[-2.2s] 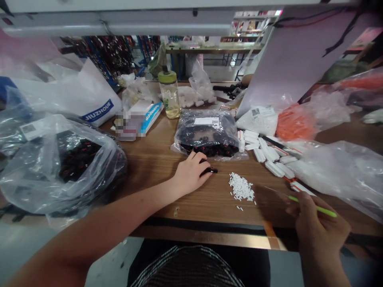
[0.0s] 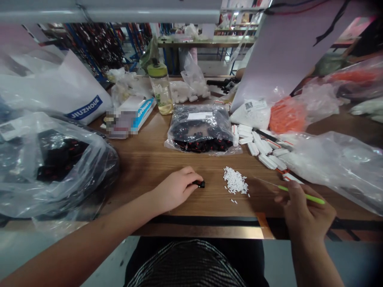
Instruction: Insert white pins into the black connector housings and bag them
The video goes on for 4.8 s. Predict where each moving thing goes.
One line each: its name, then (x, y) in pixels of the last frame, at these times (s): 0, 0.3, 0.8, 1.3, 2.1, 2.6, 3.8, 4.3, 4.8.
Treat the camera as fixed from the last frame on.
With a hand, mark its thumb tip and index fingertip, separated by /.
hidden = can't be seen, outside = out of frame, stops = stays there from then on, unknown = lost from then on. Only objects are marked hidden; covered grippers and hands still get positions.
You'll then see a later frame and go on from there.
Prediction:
green-handled pick tool: (305, 196) (243, 193) (240, 193) (239, 195) (289, 187) (270, 184) hidden hidden hidden
black connector housing: (199, 184) (202, 186) (202, 187) (202, 187) (134, 162) (91, 163) (206, 188) (206, 194) (205, 196)
left hand: (195, 183)/(204, 182) (201, 181)/(207, 183) (203, 190)/(208, 187) (202, 191)/(208, 187) (140, 168)/(147, 158) (114, 157)/(119, 152) (207, 189)/(213, 184) (208, 198)/(214, 194) (207, 198)/(213, 195)
right hand: (289, 182)/(280, 190) (232, 187)/(225, 194) (228, 185)/(223, 196) (227, 187)/(222, 197) (271, 181)/(272, 179) (262, 184)/(265, 177) (265, 184)/(262, 181) (254, 186)/(245, 187) (250, 184)/(248, 190)

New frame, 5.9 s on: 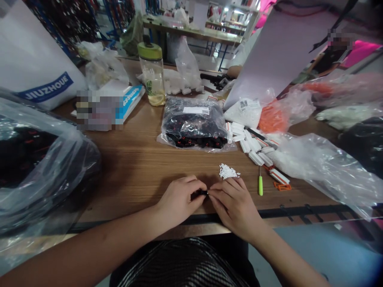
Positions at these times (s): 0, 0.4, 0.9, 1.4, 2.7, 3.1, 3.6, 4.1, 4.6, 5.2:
green-handled pick tool: (261, 183) (261, 183) (261, 183) (261, 183) (257, 185) (242, 183) (244, 186) (243, 188) (246, 190) (242, 191)
right hand: (212, 195)/(207, 195) (212, 200)/(204, 197) (242, 174)/(243, 183) (224, 188)/(222, 191) (265, 186)/(262, 188) (239, 179)/(232, 184) (237, 179)/(231, 189) (234, 182)/(229, 191) (239, 185)/(231, 195) (233, 186)/(227, 195)

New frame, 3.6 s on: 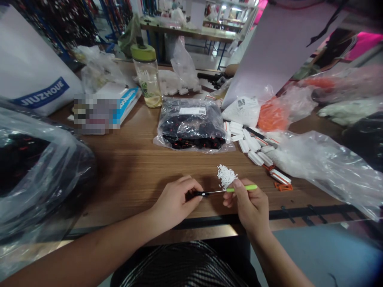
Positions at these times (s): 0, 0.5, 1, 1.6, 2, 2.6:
green-handled pick tool: (241, 189) (240, 190) (243, 193) (238, 194) (235, 203) (285, 190)
black connector housing: (200, 194) (200, 194) (200, 195) (201, 194) (201, 195) (132, 162)
left hand: (199, 197)/(202, 197) (200, 197)/(202, 197) (199, 198)/(202, 198) (199, 198)/(202, 198) (198, 196)/(201, 198) (196, 151)/(197, 148)
right hand: (235, 181)/(228, 191) (232, 184)/(226, 194) (236, 187)/(229, 198) (230, 188)/(225, 198) (225, 198)/(221, 206) (279, 180)/(269, 186)

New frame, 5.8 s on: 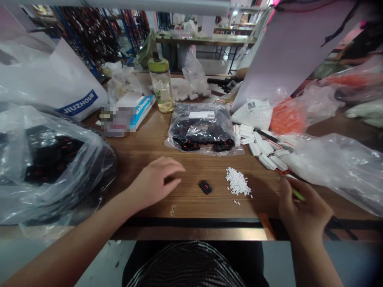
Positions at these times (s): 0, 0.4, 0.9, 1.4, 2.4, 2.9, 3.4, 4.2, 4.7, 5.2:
green-handled pick tool: (296, 193) (269, 190) (266, 191) (267, 194) (271, 201) (271, 199) (259, 195) (268, 206) stops
left hand: (180, 178)/(186, 174) (207, 196)/(211, 193) (204, 190)/(207, 188) (203, 192)/(208, 189) (204, 194)/(205, 191) (200, 194)/(206, 191) (201, 194)/(207, 191) (202, 194)/(206, 191) (202, 195)/(206, 194) (203, 196)/(204, 195)
right hand: (280, 182)/(281, 179) (262, 186)/(261, 183) (254, 186)/(252, 190) (259, 188)/(254, 189) (266, 186)/(268, 195) (267, 186)/(264, 188) (266, 187)/(264, 189) (264, 185)/(266, 192) (219, 192)/(219, 196) (211, 193)/(211, 197)

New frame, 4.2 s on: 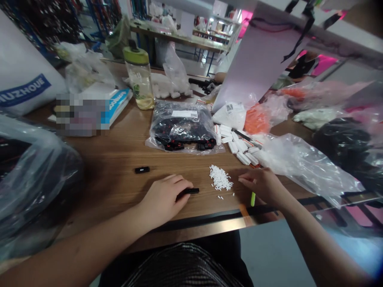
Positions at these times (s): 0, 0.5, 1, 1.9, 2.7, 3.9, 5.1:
black connector housing: hidden hidden hidden hidden hidden (204, 145) (187, 177)
left hand: (187, 194)/(192, 190) (188, 195)/(191, 193) (188, 195)/(190, 194) (186, 194)/(188, 194) (187, 196)/(188, 195) (185, 201)/(188, 199) (187, 181)/(192, 176)
right hand: (241, 179)/(243, 184) (205, 190)/(204, 193) (197, 191)/(196, 195) (231, 170)/(232, 176) (194, 190)/(195, 194) (199, 144)/(203, 144) (196, 182)/(192, 185)

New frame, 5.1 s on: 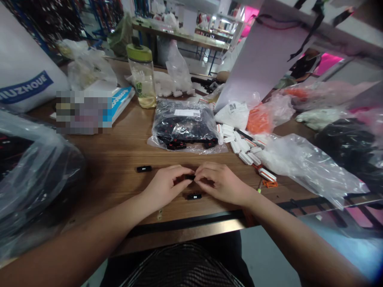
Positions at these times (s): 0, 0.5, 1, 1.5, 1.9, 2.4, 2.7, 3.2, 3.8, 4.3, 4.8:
left hand: (189, 181)/(195, 175) (187, 182)/(192, 178) (186, 185)/(189, 181) (187, 186)/(189, 184) stops
right hand: (199, 181)/(195, 185) (237, 197)/(236, 199) (241, 192)/(238, 195) (226, 187)/(228, 193) (195, 181)/(196, 183) (196, 184)/(195, 186) (195, 184)/(193, 186) (217, 177)/(210, 173) (239, 182)/(238, 187) (240, 184)/(240, 188) (196, 182)/(197, 185)

